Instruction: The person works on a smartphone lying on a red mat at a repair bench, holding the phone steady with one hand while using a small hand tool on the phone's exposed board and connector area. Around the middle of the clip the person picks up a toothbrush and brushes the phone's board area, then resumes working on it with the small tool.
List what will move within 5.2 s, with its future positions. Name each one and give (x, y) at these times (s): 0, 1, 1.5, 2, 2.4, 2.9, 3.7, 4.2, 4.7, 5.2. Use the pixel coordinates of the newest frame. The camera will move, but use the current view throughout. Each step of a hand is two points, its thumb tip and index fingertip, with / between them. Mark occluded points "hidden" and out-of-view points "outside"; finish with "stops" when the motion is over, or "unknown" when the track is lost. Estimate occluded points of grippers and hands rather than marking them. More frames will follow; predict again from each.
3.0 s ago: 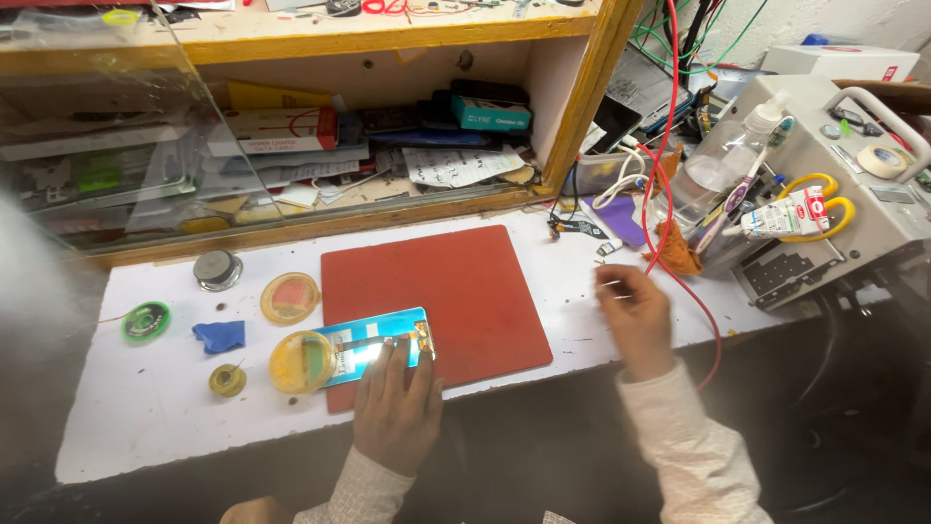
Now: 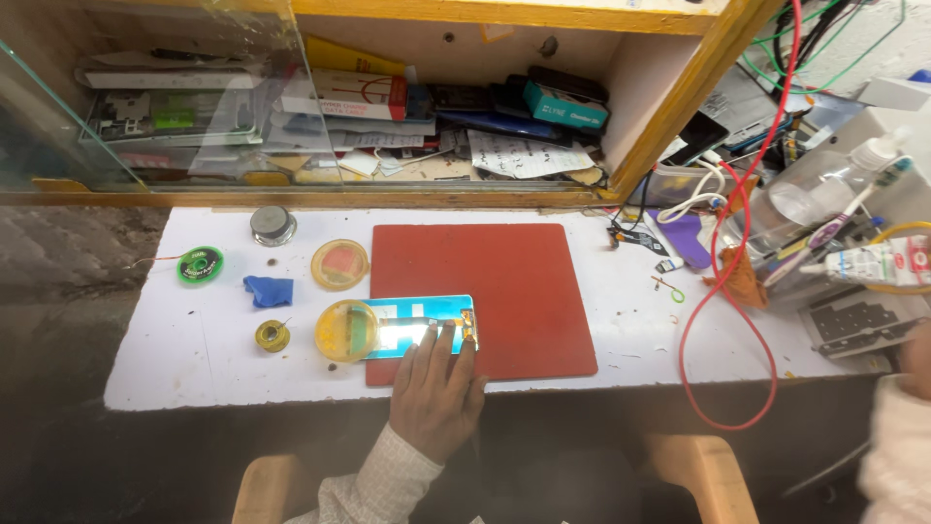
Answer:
right hand: (873, 269)/(872, 251) (482, 317)/(476, 303) (478, 315)/(472, 303) stops

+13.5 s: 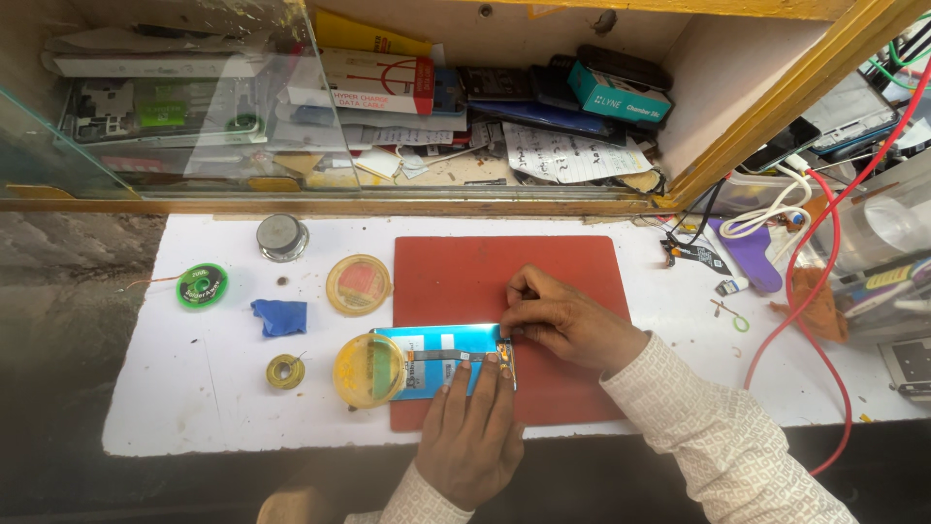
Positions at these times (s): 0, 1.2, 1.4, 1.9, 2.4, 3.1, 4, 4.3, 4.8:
small thin metal blade tool: (505, 336) (505, 336) (505, 336) (505, 336) (508, 339) (516, 351) stops
right hand: (519, 335)/(503, 331) (519, 335)/(503, 331) (520, 335)/(504, 331) (516, 337)/(503, 332) (524, 340)/(517, 331) (527, 356)/(524, 346) stops

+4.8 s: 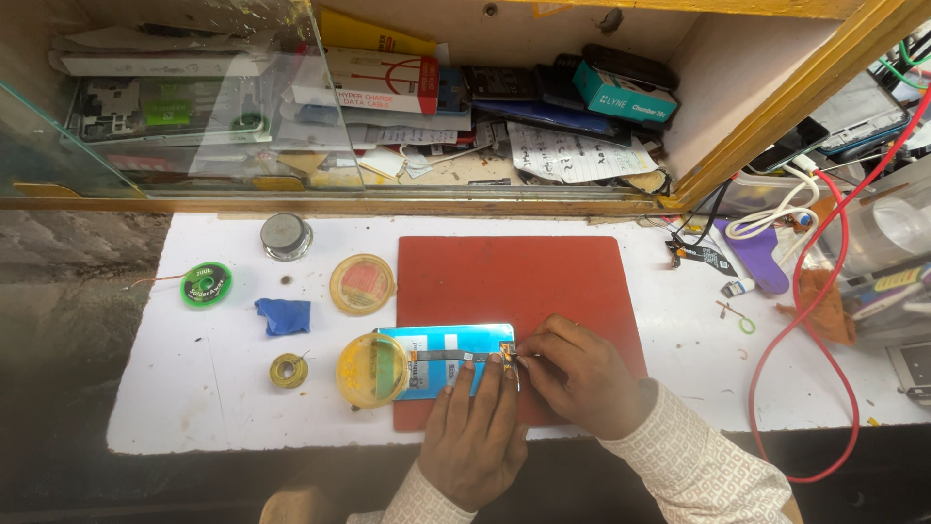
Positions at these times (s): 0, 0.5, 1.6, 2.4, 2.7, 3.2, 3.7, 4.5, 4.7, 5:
small thin metal blade tool: (516, 354) (518, 353) (507, 338) (511, 340) (512, 339) (511, 339) (509, 339) (538, 340) (548, 359) (541, 355)
right hand: (525, 359)/(523, 349) (525, 360)/(523, 350) (521, 337)/(506, 332) (531, 340)/(516, 335) (533, 341)/(515, 336) (534, 343)/(513, 339) (530, 340)/(513, 334) (550, 343)/(542, 333) (560, 360)/(559, 349) (558, 362)/(557, 352)

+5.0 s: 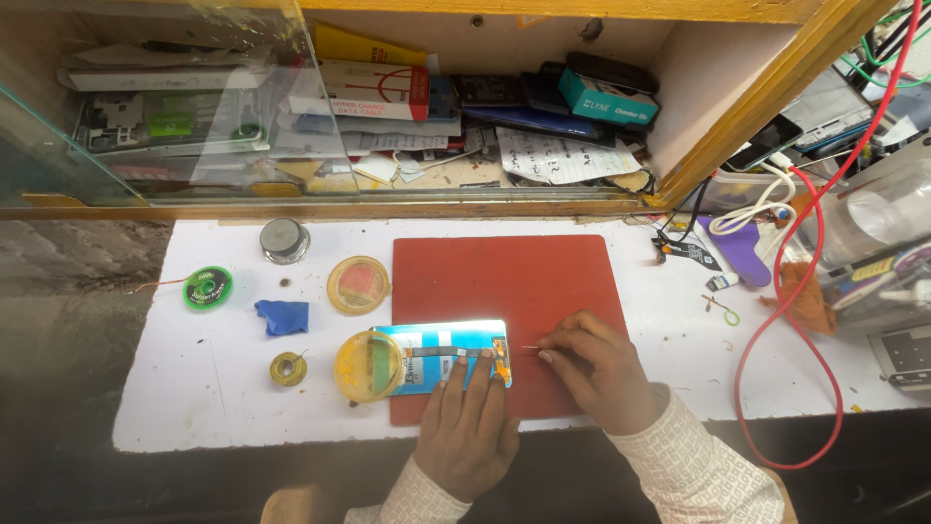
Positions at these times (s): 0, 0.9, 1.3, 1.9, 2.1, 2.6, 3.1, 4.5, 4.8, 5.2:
small thin metal blade tool: (531, 348) (523, 379) (517, 382) (516, 382) (517, 379) (517, 379) (517, 377) (520, 365) (601, 317) (691, 299)
right hand: (547, 354)/(546, 344) (541, 383)/(536, 375) (529, 386)/(525, 374) (531, 388)/(524, 374) (529, 385)/(525, 373) (528, 383)/(526, 373) (529, 385)/(527, 375) (538, 375)/(535, 364) (606, 328)/(608, 318) (684, 306)/(691, 300)

